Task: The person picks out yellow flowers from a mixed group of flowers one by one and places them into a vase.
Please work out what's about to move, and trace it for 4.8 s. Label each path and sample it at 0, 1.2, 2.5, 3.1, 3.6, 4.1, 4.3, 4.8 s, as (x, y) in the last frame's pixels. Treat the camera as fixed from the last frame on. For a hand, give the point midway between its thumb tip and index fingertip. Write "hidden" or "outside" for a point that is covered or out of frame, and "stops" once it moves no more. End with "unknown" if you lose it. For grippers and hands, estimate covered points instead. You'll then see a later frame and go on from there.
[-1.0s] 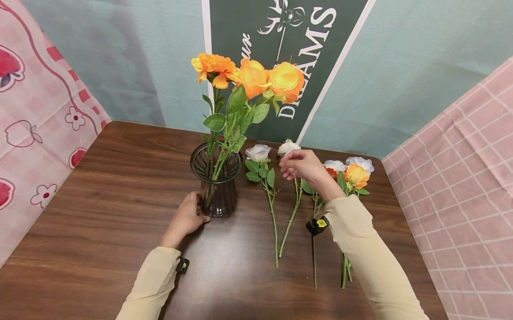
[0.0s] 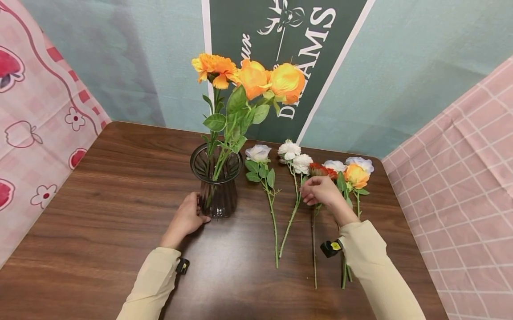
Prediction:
red-orange sunflower: (319, 173) (319, 173) (312, 189) (314, 190) (316, 190) (318, 190) (319, 188) (324, 186)
right hand: (308, 190) (322, 217) (319, 222) (321, 223) (324, 223) (328, 221) (328, 219) (329, 216)

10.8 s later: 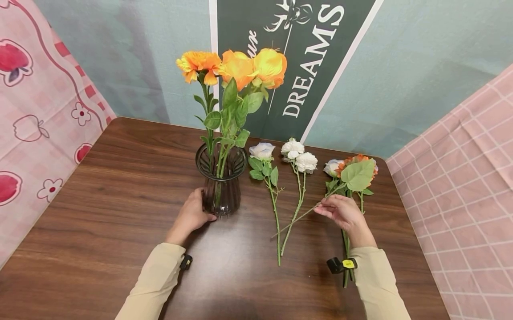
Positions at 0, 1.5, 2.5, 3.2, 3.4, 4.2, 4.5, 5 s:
red-orange sunflower: (343, 185) (348, 179) (348, 173) (353, 168) (354, 165) (359, 157) (361, 154) (365, 142)
right hand: (331, 203) (336, 196) (334, 189) (339, 182) (341, 181) (344, 172) (345, 166) (348, 155)

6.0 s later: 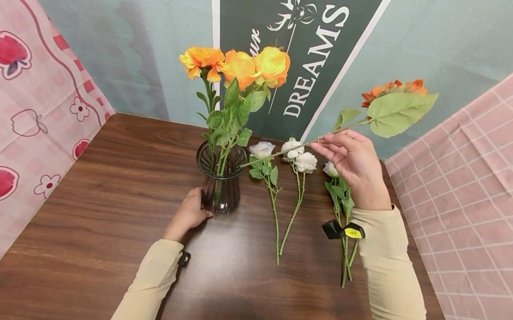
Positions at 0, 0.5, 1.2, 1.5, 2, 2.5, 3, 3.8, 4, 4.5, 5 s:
red-orange sunflower: (360, 123) (354, 118) (340, 116) (335, 114) (324, 110) (318, 110) (315, 111) (305, 110) (301, 110) (291, 108) (282, 110)
right hand: (336, 137) (324, 136) (312, 136) (308, 135) (298, 134) (291, 135) (287, 134) (277, 136) (273, 137) (266, 140) (258, 144)

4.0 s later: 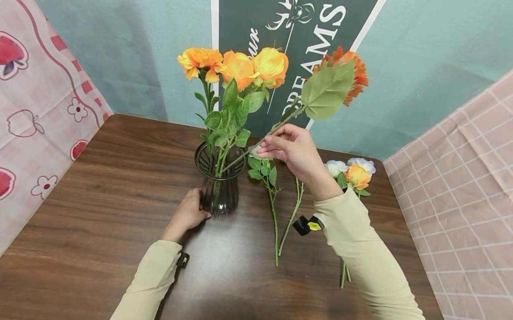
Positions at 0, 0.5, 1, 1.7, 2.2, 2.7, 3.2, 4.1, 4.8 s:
red-orange sunflower: (299, 110) (290, 109) (280, 110) (275, 112) (271, 109) (263, 106) (261, 108) (263, 114) (266, 120)
right hand: (272, 138) (264, 140) (257, 145) (257, 144) (252, 141) (249, 140) (247, 143) (249, 147) (254, 151)

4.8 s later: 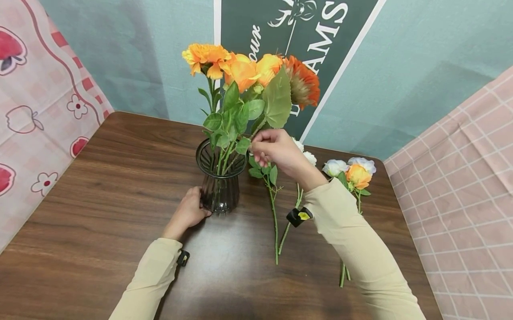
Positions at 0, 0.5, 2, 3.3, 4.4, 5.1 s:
right hand: (255, 150) (263, 152) (323, 188) (357, 216) (355, 221) (351, 229)

